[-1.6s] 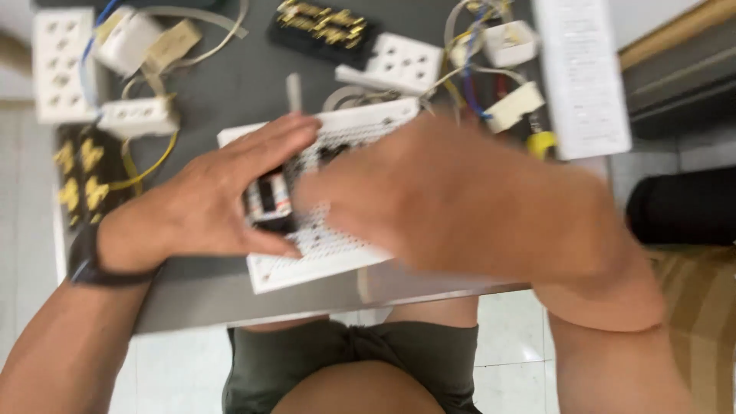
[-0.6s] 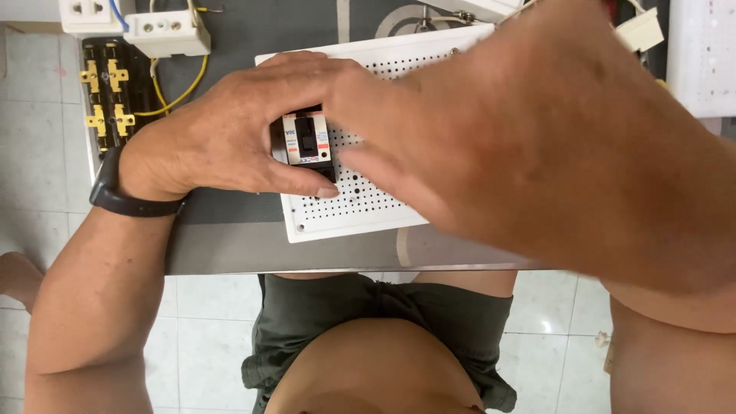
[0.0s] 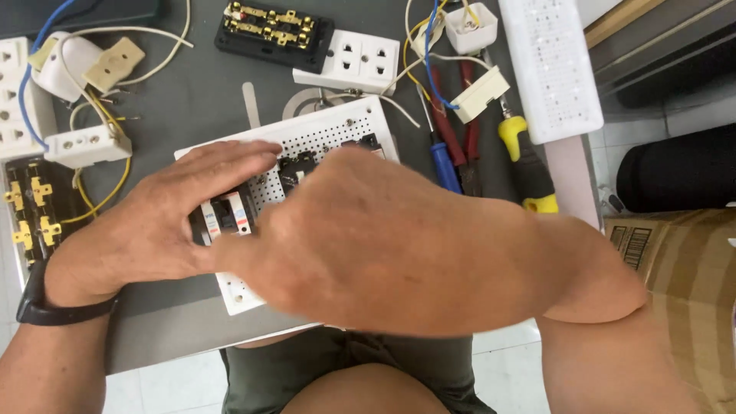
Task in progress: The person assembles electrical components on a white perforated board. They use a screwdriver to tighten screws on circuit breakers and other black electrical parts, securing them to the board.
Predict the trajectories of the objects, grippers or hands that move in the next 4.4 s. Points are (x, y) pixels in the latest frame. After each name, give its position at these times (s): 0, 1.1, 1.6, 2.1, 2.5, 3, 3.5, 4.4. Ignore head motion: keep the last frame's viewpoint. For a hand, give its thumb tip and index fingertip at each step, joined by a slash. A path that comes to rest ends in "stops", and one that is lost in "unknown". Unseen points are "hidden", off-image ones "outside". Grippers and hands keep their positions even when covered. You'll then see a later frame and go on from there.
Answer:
left hand: (253, 267)/(267, 160) (240, 265)/(258, 177) (219, 221)/(241, 163) (257, 279)/(271, 159) (264, 278)/(274, 170) (267, 263)/(273, 165) (266, 275)/(275, 166) (261, 279)/(274, 166)
right hand: (283, 241)/(268, 241) (271, 259)/(257, 277) (274, 243)/(217, 261) (242, 207)/(247, 190) (277, 242)/(214, 209) (280, 242)/(251, 258) (260, 224)/(238, 225) (262, 220)/(269, 229)

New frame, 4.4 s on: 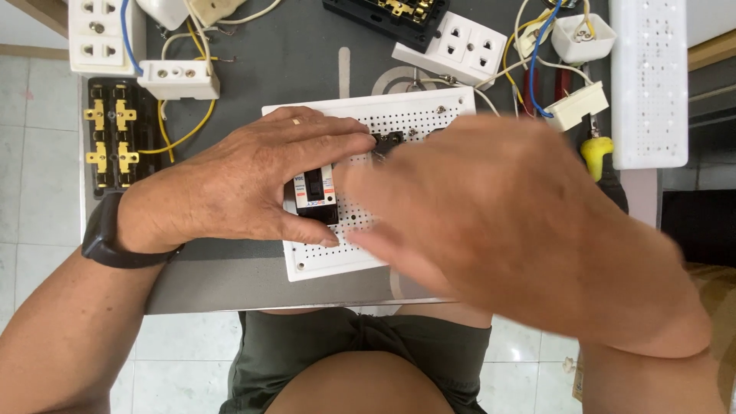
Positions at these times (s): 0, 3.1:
left hand: (329, 253)/(368, 141) (324, 83)/(365, 66)
right hand: (369, 194)/(384, 205) (426, 186)/(396, 162)

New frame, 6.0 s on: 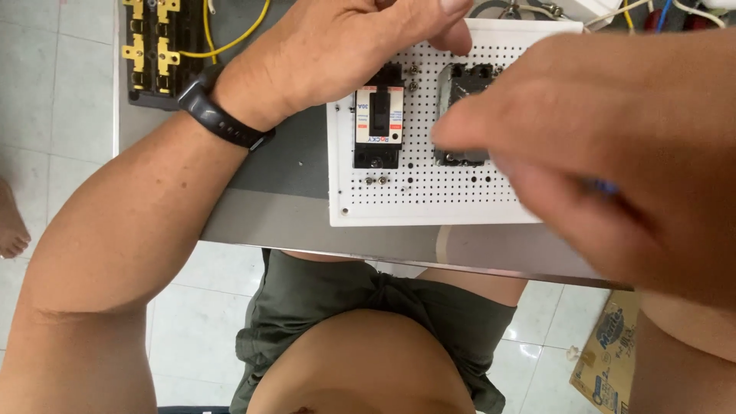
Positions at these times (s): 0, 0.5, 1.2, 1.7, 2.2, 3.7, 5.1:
black precision screwdriver with blue cap: hidden hidden (545, 180) (555, 172) (544, 184) (530, 192) (496, 182)
small metal terminal screw: hidden hidden (450, 178) (447, 179) (445, 187) (401, 192) (401, 192)
left hand: outside/(454, 56) (460, 5)/(454, 59) (453, 41)/(458, 73) (454, 35)/(450, 78) (460, 40)/(444, 82) (457, 50)/(448, 77) (463, 46)/(435, 79)

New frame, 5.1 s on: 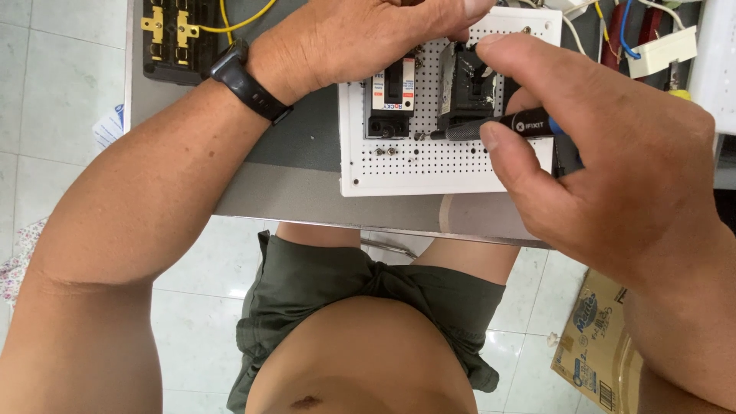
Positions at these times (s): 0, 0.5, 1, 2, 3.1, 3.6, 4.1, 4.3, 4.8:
black precision screwdriver with blue cap: (506, 125) (505, 126) (481, 113) (487, 114) (482, 149) (499, 184) (497, 189) stops
left hand: (476, 4)/(447, 39) outside/(444, 32) outside/(418, 25) (471, 11)/(437, 35) (481, 1)/(452, 27) (483, 8)/(463, 31) stops
right hand: (502, 123)/(494, 52) (499, 123)/(493, 46) (491, 116)/(438, 41) (506, 114)/(435, 87) (506, 158)/(491, 165) (516, 201)/(528, 198) (516, 206)/(534, 202) stops

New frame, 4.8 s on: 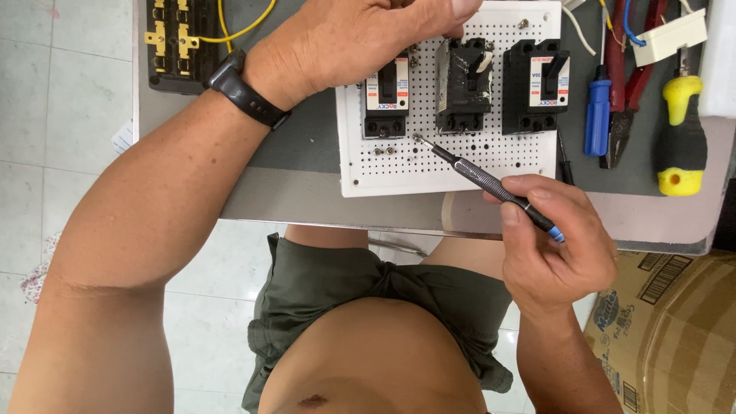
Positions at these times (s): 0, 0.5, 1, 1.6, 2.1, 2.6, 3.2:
black precision screwdriver with blue cap: (496, 187) (495, 185) (507, 174) (545, 165) (543, 151) (552, 140) (539, 142)
small metal terminal screw: (416, 137) (416, 139) (429, 133) (450, 126) (452, 126) (457, 126) (451, 126)
left hand: (466, 3)/(449, 33) (467, 4)/(443, 34) (463, 5)/(443, 36) (459, 6)/(449, 29) (463, 1)/(436, 34) (462, 4)/(435, 29) (462, 1)/(427, 34)
right hand: (515, 200)/(531, 194) (517, 195)/(527, 181) (530, 178)/(535, 170) (566, 165)/(578, 153) (556, 160)/(549, 122) (572, 145)/(559, 99) (550, 159)/(539, 104)

